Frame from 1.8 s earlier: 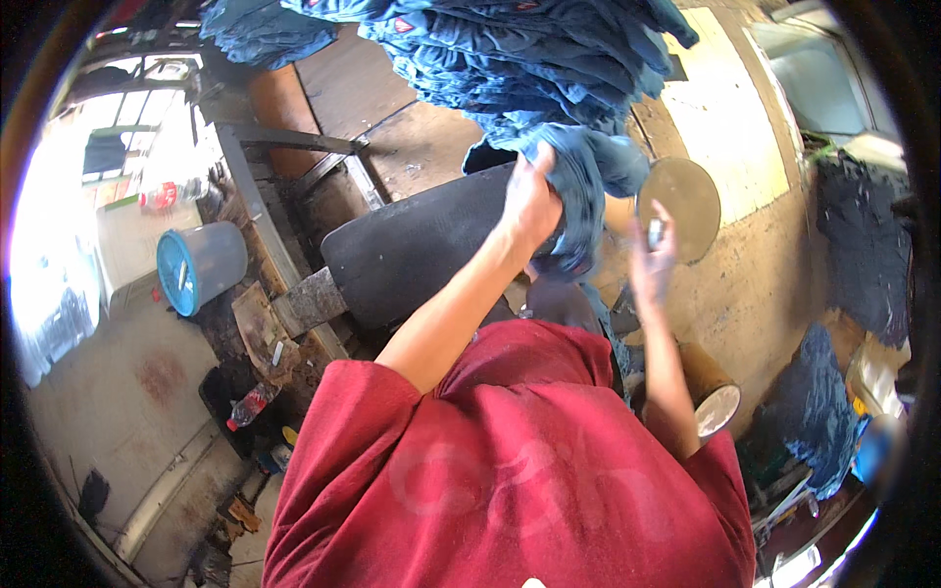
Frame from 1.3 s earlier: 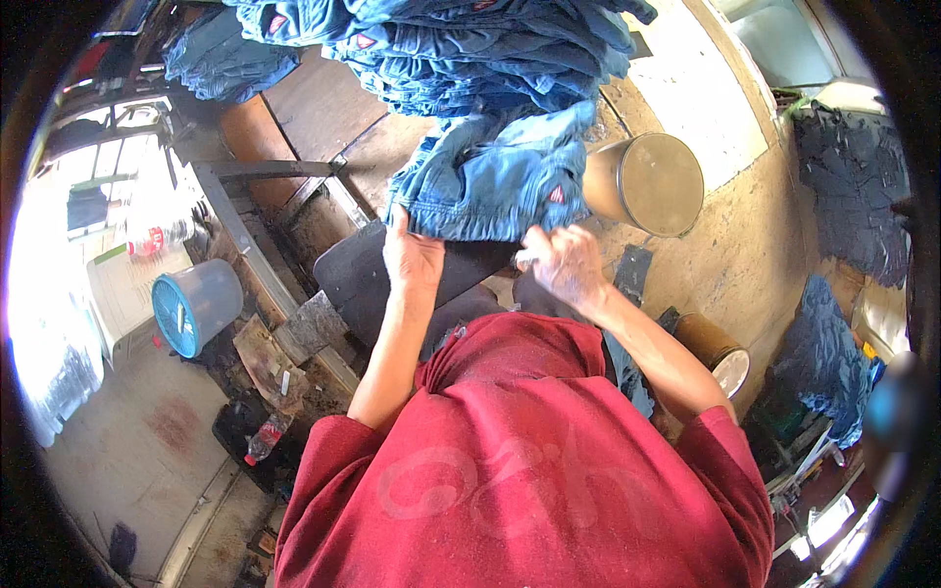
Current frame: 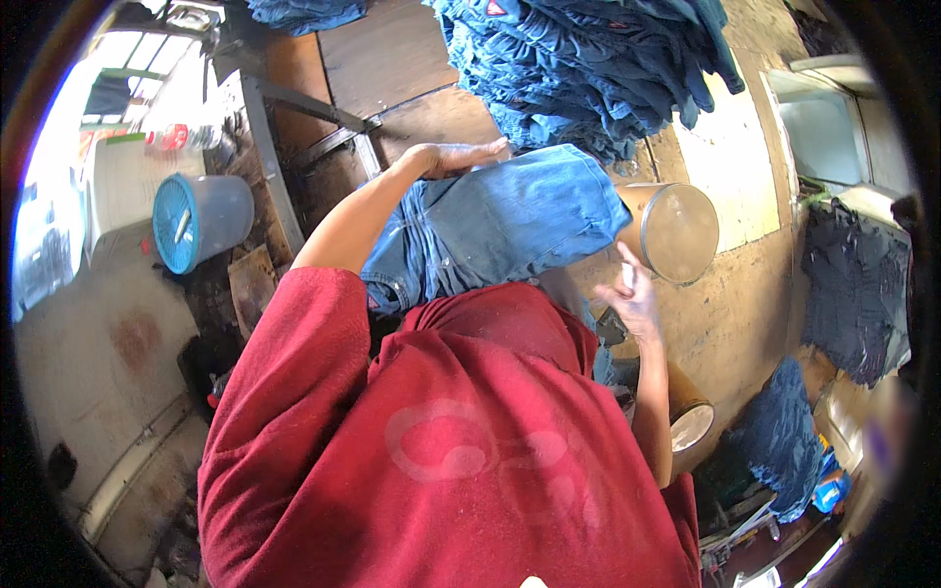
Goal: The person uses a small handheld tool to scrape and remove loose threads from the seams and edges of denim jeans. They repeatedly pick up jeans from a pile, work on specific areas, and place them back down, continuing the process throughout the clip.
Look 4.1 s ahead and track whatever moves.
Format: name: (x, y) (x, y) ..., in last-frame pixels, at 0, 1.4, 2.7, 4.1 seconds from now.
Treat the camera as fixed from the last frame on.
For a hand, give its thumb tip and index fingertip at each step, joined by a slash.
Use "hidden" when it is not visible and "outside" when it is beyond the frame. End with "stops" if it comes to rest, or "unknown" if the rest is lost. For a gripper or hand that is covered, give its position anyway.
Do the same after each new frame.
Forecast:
small metal scraping blade: (628, 275) (616, 255) hidden (514, 231)
left hand: (503, 145)/(493, 160) (531, 155)/(523, 154) (534, 142)/(528, 132) (534, 138)/(530, 130)
right hand: (615, 267)/(615, 273) (591, 261)/(598, 244) (513, 265)/(512, 256) (513, 241)/(511, 228)

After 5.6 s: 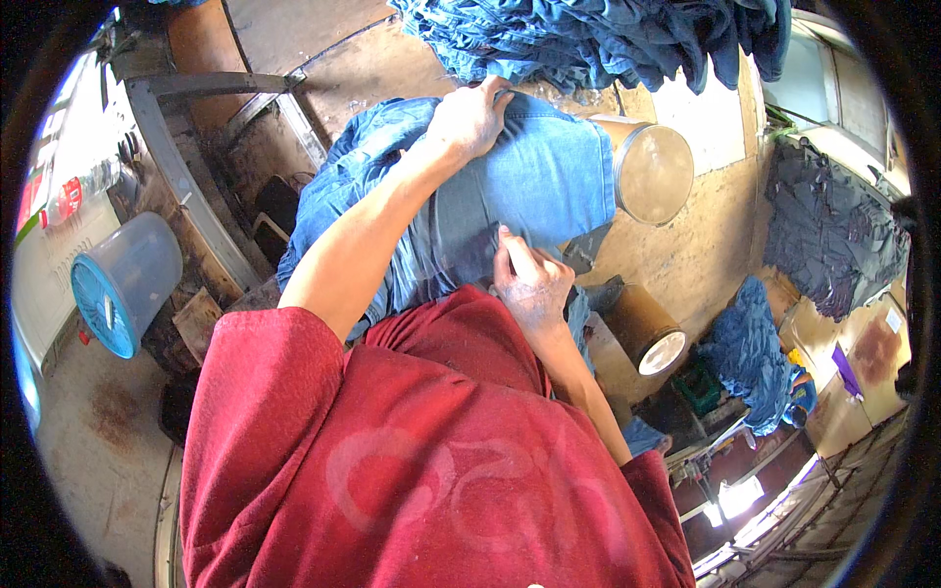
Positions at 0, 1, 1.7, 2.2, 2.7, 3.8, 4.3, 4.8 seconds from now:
blue denim shorts: (459, 206) (460, 206) (449, 214) (446, 216) (444, 224) stops
small metal scraping blade: (507, 240) (518, 244) (551, 204) (552, 201) (548, 227) (561, 236) (565, 238) (566, 244)
left hand: (508, 97)/(501, 87) (515, 100)/(503, 90) (461, 223)/(458, 213) (543, 252)/(523, 232) (504, 236)/(501, 244) (502, 249)/(499, 258) (503, 250)/(498, 262) (499, 255)/(494, 266)
right hand: (508, 243)/(506, 239) (517, 241)/(520, 230) (543, 198)/(563, 203) (549, 198)/(555, 200) (524, 225)/(542, 240) (541, 232)/(552, 249) (542, 236)/(556, 251) (542, 242)/(557, 259)

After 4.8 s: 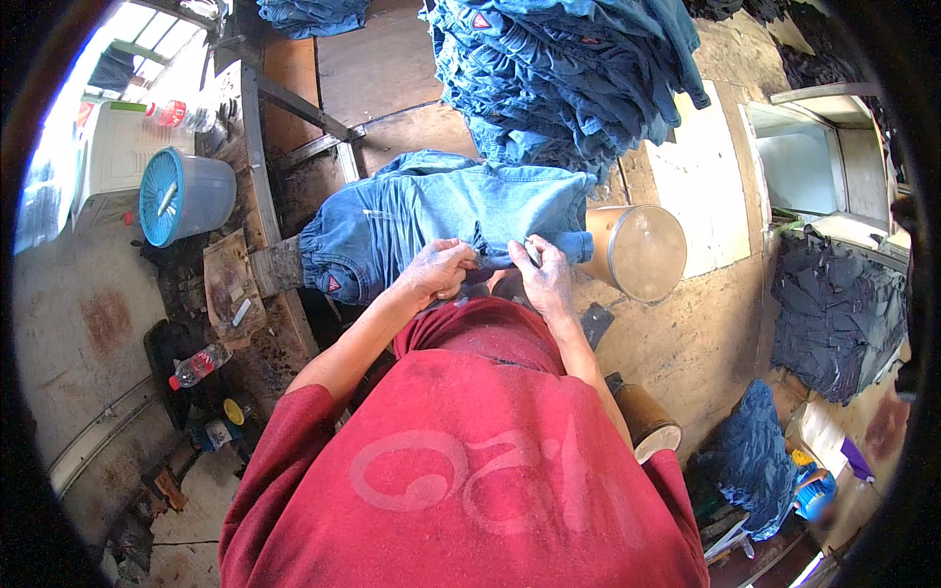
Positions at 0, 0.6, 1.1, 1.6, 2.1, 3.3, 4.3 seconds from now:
small metal scraping blade: (532, 250) (531, 252) (555, 245) (486, 261) (497, 245) (529, 257) (528, 259)
left hand: (475, 250)/(471, 261) (486, 246)/(476, 264) (481, 263)/(483, 221) (453, 275)/(478, 208) (453, 277)/(484, 211) (482, 248)/(483, 255) (468, 234)/(472, 248)
right hand: (511, 243)/(525, 265) (512, 244)/(524, 264) (543, 246)/(550, 239) (486, 263)/(493, 262) (486, 263)/(490, 255) (506, 252)/(503, 259) (505, 258)/(504, 260)

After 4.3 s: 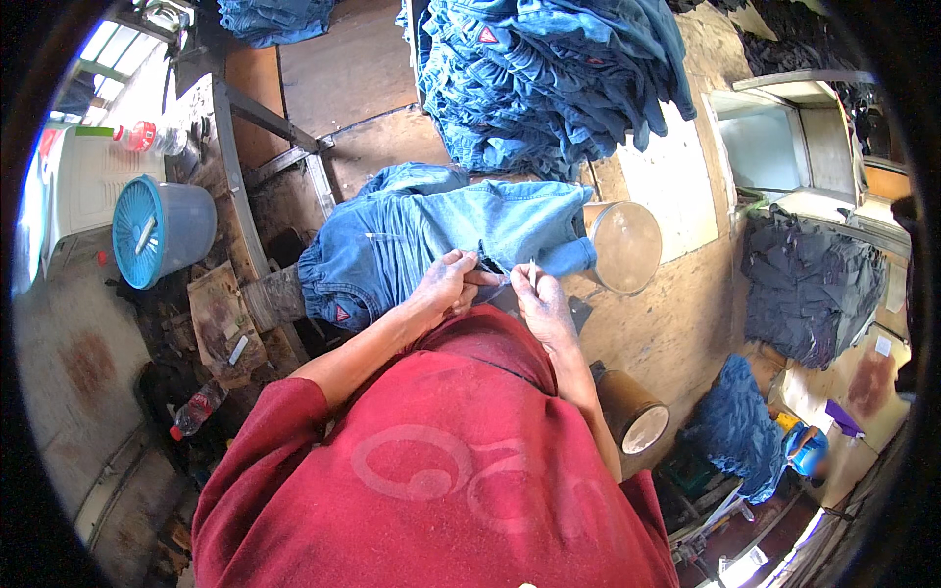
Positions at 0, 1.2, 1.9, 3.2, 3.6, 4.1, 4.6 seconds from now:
blue denim shorts: (438, 237) (441, 236) (439, 239) (441, 235) (438, 240) (445, 246) (429, 254)
small metal scraping blade: (532, 272) (526, 281) (541, 277) (514, 281) (522, 277) (583, 202) (507, 187)
left hand: (473, 251)/(478, 265) (471, 298)/(485, 241) (504, 271)/(498, 280) (475, 303)/(506, 265) (477, 302)/(492, 253) (469, 265)/(459, 221) (494, 272)/(447, 203)
right hand: (511, 273)/(508, 274) (532, 277)/(532, 279) (539, 278)/(545, 275) (518, 293)/(522, 287) (537, 280)/(537, 272) (575, 202)/(576, 198) (509, 211)/(509, 202)

